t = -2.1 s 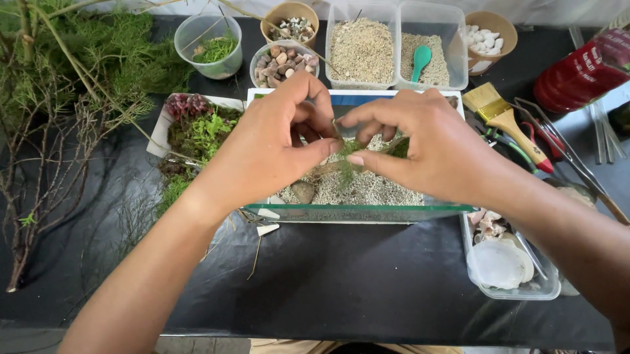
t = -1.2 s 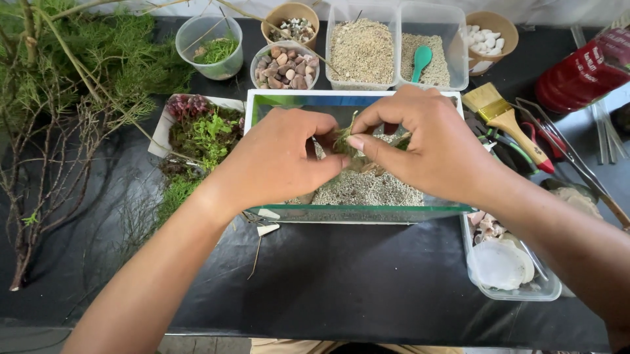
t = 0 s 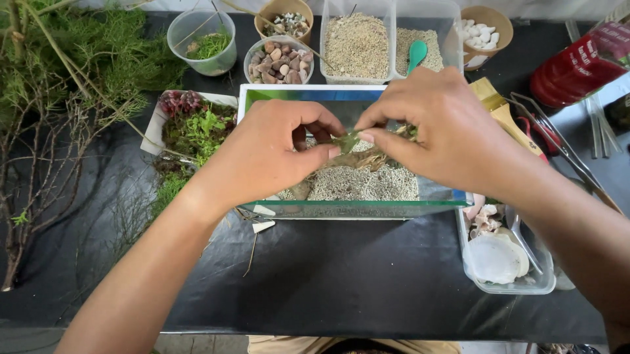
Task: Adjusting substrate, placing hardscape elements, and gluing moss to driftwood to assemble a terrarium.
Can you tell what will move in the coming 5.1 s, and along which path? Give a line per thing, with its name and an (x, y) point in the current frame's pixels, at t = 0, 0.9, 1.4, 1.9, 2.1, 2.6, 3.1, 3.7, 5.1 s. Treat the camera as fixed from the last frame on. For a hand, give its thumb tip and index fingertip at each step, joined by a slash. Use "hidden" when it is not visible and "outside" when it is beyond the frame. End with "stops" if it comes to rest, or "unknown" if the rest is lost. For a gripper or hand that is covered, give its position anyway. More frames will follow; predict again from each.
green moss sprig: (348, 142) (348, 132) (350, 130) (346, 133) (349, 130) (350, 136) (339, 138) (357, 102) (330, 100)
left hand: (337, 147)/(344, 140) (332, 135)/(332, 142) (328, 136)/(328, 145) (333, 144)/(330, 150) (338, 147)/(333, 146) (332, 148)/(329, 156) (318, 146)/(318, 158) (331, 128)/(331, 133) (314, 102)/(334, 113)
right hand: (363, 133)/(362, 133) (366, 132)/(369, 133) (358, 137)/(356, 131) (354, 139)/(351, 135) (356, 137)/(353, 131) (346, 145)/(351, 138) (342, 136)/(349, 133) (349, 111)/(348, 105) (325, 119)/(325, 99)

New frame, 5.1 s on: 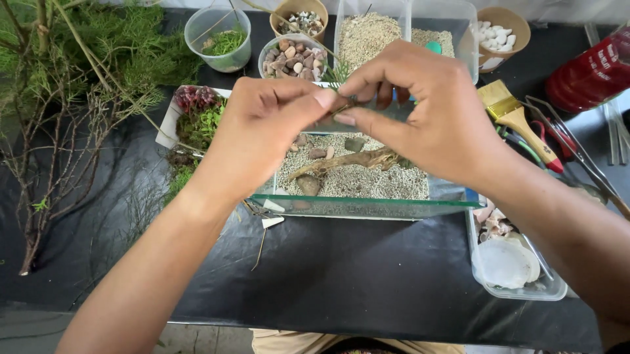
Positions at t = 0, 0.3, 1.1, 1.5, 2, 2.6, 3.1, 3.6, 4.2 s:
green moss sprig: (346, 96) (348, 107) (408, 142) (404, 147) (411, 154) (415, 150) (406, 149) stops
left hand: (331, 98)/(350, 110) (310, 79)/(329, 89) (198, 201)/(201, 197) (247, 159)/(234, 153) (405, 157)/(406, 144) (398, 159)/(397, 165) (385, 152)/(379, 136) stops
right hand: (340, 116)/(342, 96) (348, 111)/(354, 100) (424, 136)/(419, 123) (419, 146)/(410, 136) (416, 155)/(413, 149) (441, 126)/(445, 116) (434, 134)/(436, 120) (434, 136)/(442, 117) (436, 138)/(441, 114)

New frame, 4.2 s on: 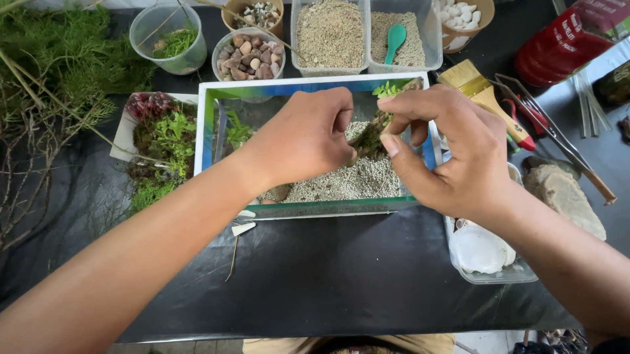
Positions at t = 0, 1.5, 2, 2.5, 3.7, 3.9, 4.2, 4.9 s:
small white glue bottle: hidden (457, 132) (473, 114) (410, 147) (393, 152) (392, 152) (391, 154) (384, 150)
right hand: (388, 133)/(388, 108) (453, 145)/(456, 126) (467, 134)/(476, 107) (412, 159)/(403, 139) (394, 164)/(385, 148) (392, 164)/(386, 149) (391, 168)/(386, 149) (393, 160)/(381, 144)

